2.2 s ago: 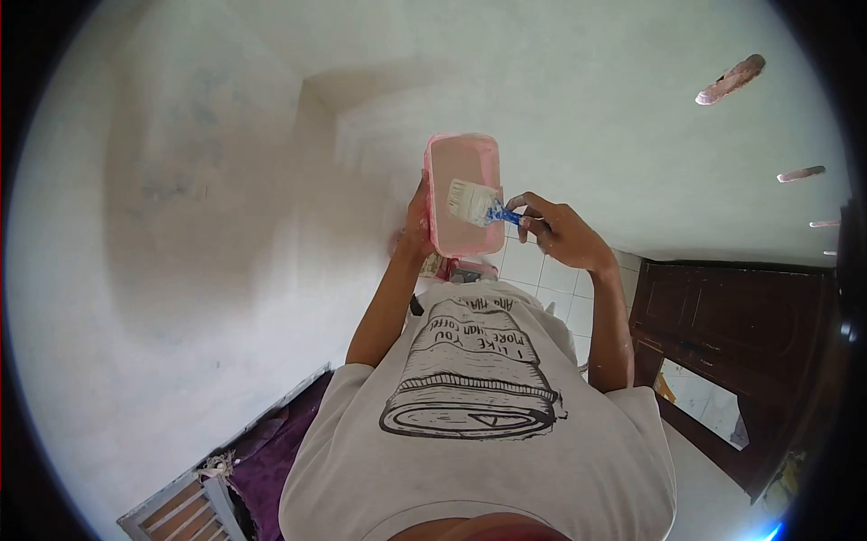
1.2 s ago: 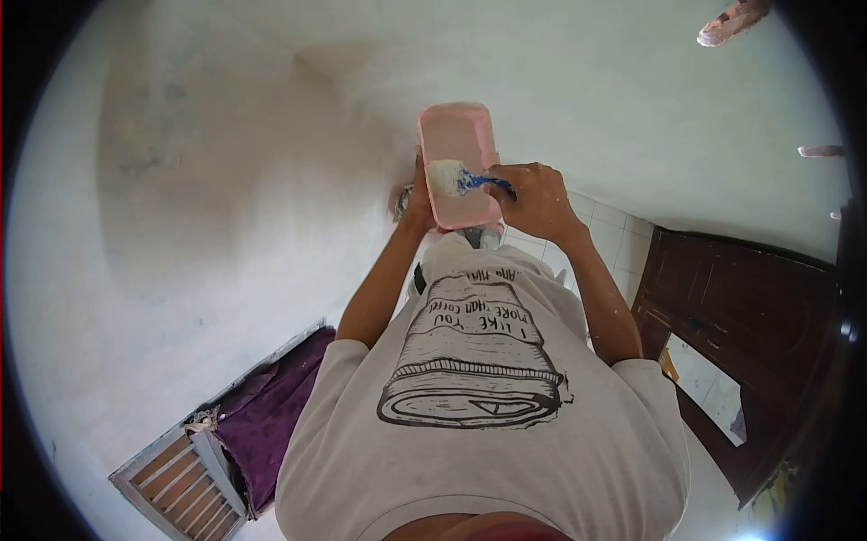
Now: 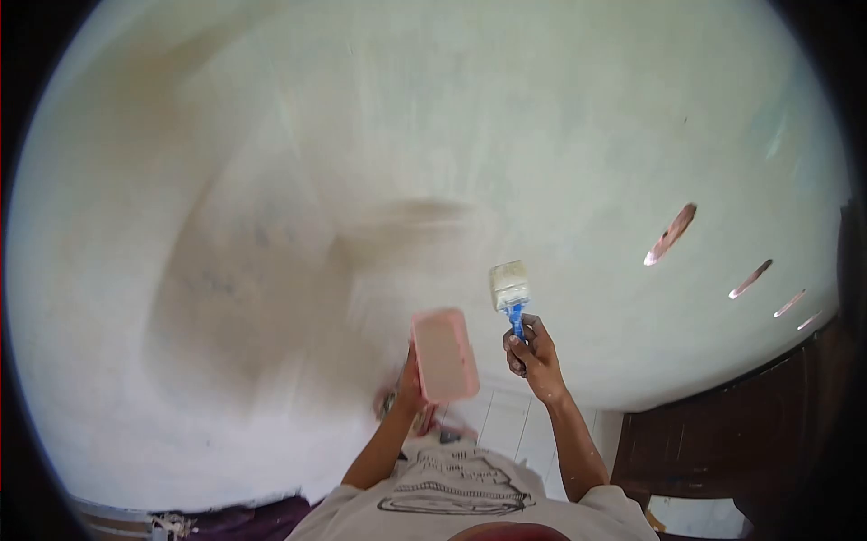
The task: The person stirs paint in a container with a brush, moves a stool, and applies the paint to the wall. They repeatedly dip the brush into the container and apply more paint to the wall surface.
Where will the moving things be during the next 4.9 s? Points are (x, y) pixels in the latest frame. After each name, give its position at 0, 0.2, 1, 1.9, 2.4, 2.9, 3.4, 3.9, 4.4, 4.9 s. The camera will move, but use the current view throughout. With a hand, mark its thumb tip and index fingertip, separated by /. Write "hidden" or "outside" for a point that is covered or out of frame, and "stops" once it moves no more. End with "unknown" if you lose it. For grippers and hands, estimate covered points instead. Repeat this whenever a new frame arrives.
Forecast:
pink plastic paint container: (444, 356) (436, 342) (401, 356) stops
blue-handled paintbrush: (515, 310) (500, 240) (357, 149) (373, 133) (371, 3) outside (366, 94) outside outside (364, 151)
left hand: (411, 343)/(440, 336) (399, 330)/(433, 320) (361, 347)/(392, 334) stops
right hand: (514, 333)/(511, 325) (488, 261)/(479, 265) (345, 145)/(339, 154) (365, 119)/(362, 123) (356, 9)/(351, 22) outside (362, 80)/(359, 83) outside outside (353, 131)/(348, 136)

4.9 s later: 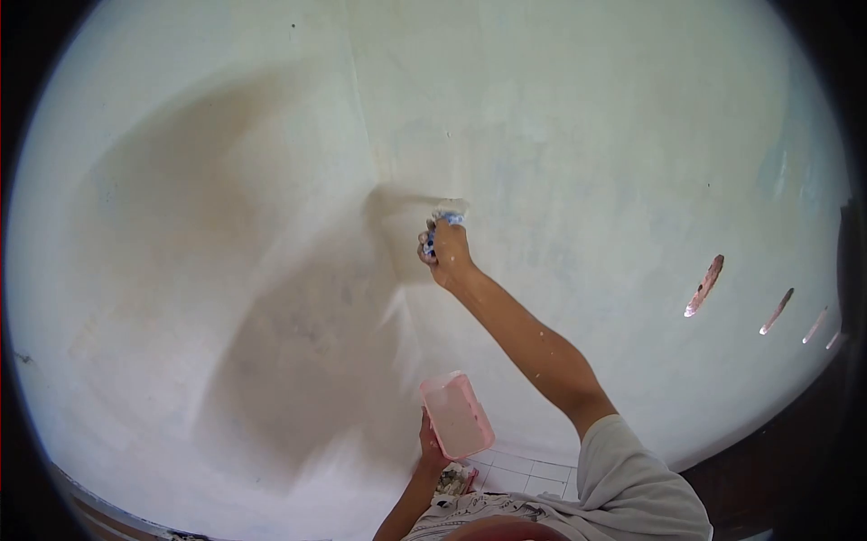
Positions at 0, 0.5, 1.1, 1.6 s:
blue-handled paintbrush: (443, 225) (460, 46) (452, 207) (445, 295)
right hand: (434, 206)/(430, 210) (454, 40)/(444, 58) outside (440, 292)/(433, 301)

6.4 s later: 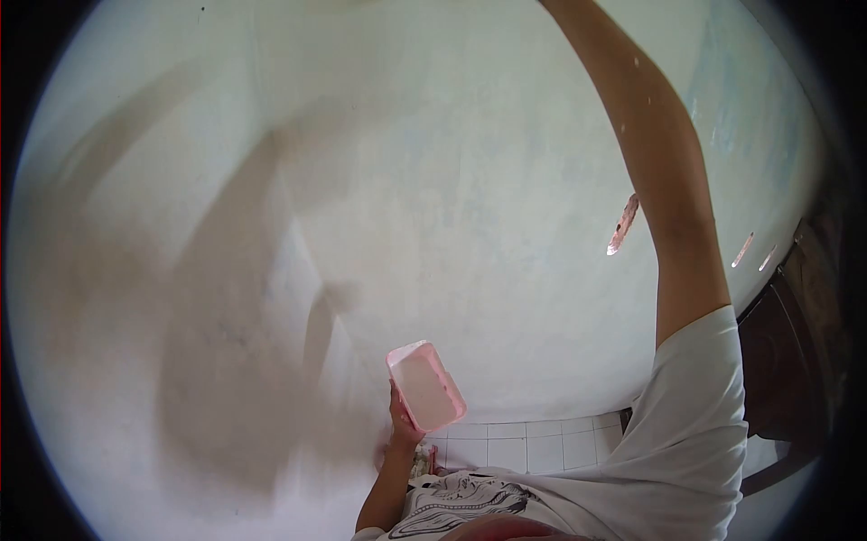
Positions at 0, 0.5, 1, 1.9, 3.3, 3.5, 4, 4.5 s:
pink plastic paint container: (427, 387) (426, 388) (415, 394) (396, 405) (393, 437) (395, 438) (412, 393) (469, 385)
blue-handled paintbrush: hidden (446, 245) (445, 280) (442, 325) (383, 334) (359, 299) (457, 355) (506, 381)
right hand: outside (440, 257)/(447, 249) unknown

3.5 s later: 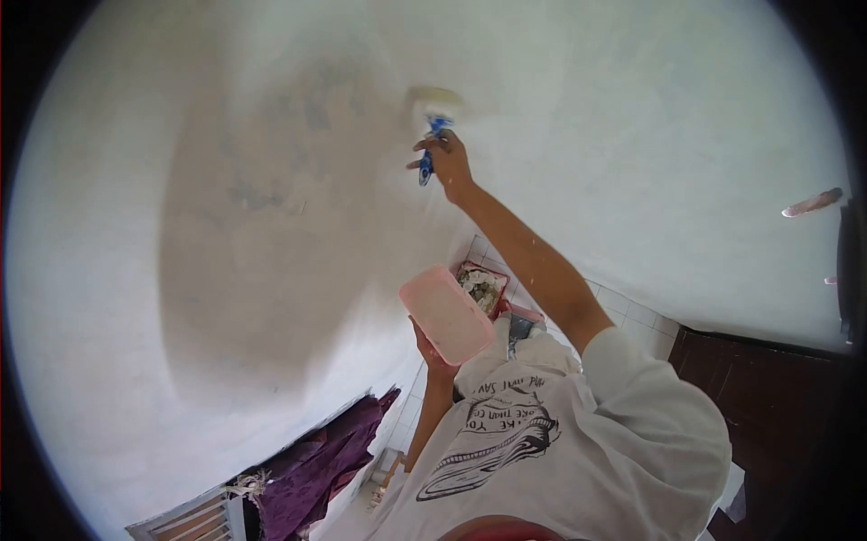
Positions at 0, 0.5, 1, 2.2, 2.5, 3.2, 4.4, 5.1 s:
pink plastic paint container: (447, 315) (477, 277) (551, 290) (594, 316) (592, 316) (592, 334) (602, 343) (585, 330)
blue-handled paintbrush: (436, 128) (549, 255) (593, 324) (609, 355) (619, 351) (612, 339) (622, 347) (620, 354)
left hand: (409, 322)/(429, 298) (434, 269)/(470, 247) (564, 290)/(580, 274) (567, 291)/(599, 284) (563, 295)/(596, 288) (569, 307)/(596, 300) (584, 315)/(607, 312) (560, 303)/(590, 300)
right hand: (430, 141)/(429, 140) (557, 270)/(546, 270) (608, 347)/(606, 338) (629, 364)/(622, 354) (632, 359)/(628, 353) (630, 353)/(622, 345) (637, 366)/(631, 359) (638, 371)/(635, 355)

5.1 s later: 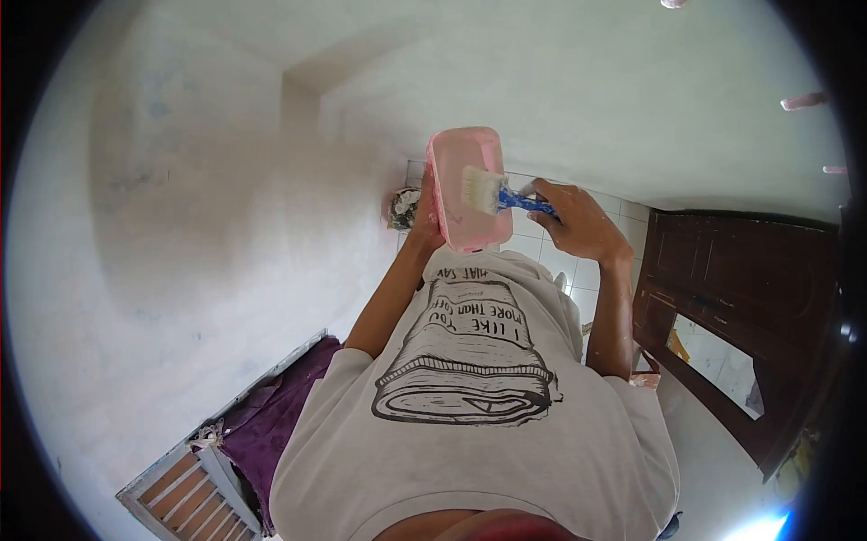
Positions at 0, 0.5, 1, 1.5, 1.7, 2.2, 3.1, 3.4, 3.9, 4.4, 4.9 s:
pink plastic paint container: (470, 189) (451, 194) (433, 174) (429, 182) (439, 181) (466, 182) (473, 178) (467, 173) (463, 166) (464, 170) (451, 178)
blue-handled paintbrush: (505, 197) (449, 207) (429, 198) (457, 193) (464, 193) (482, 195) (485, 203) (481, 199) (479, 197) (479, 183) (490, 189)
left hand: (425, 164)/(468, 157) (406, 163)/(444, 161) (389, 157)/(432, 151) (391, 157)/(443, 146) (397, 148)/(447, 143) (421, 147)/(469, 152) (422, 162)/(473, 147) (417, 158)/(463, 142) (413, 155)/(460, 139) (411, 155)/(460, 139) (396, 158)/(439, 143)
right hand: (537, 215)/(528, 196) (479, 209)/(477, 196) (452, 201)/(452, 189) (491, 191)/(497, 194) (498, 198)/(499, 195) (516, 195)/(508, 191) (515, 208)/(509, 202) (514, 207)/(507, 197) (511, 211)/(502, 199) (515, 200)/(509, 185) (525, 200)/(520, 191)

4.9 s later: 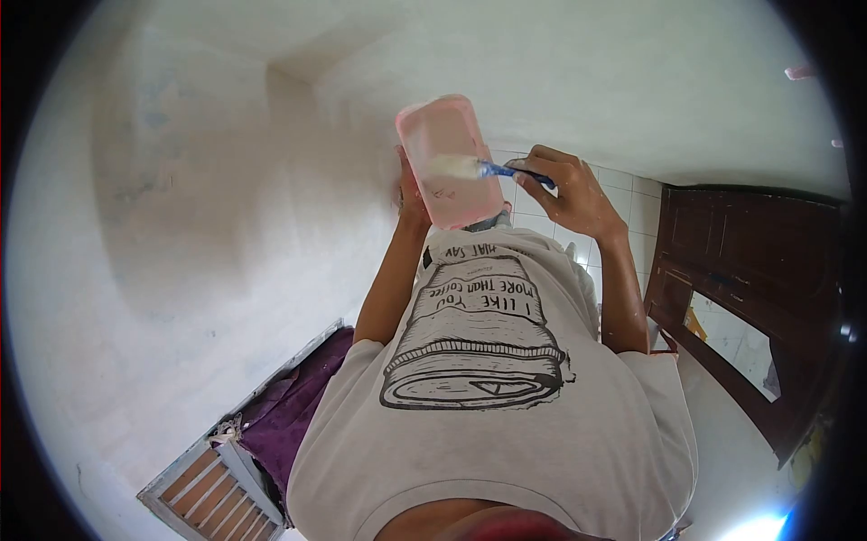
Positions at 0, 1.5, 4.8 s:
pink plastic paint container: (450, 161) (455, 149) (384, 136)
blue-handled paintbrush: (486, 169) (461, 176) hidden
left hand: (393, 145)/(436, 127) (398, 136)/(445, 118) (340, 140)/(369, 113)
right hand: (523, 178)/(518, 169) (503, 188)/(482, 177) unknown

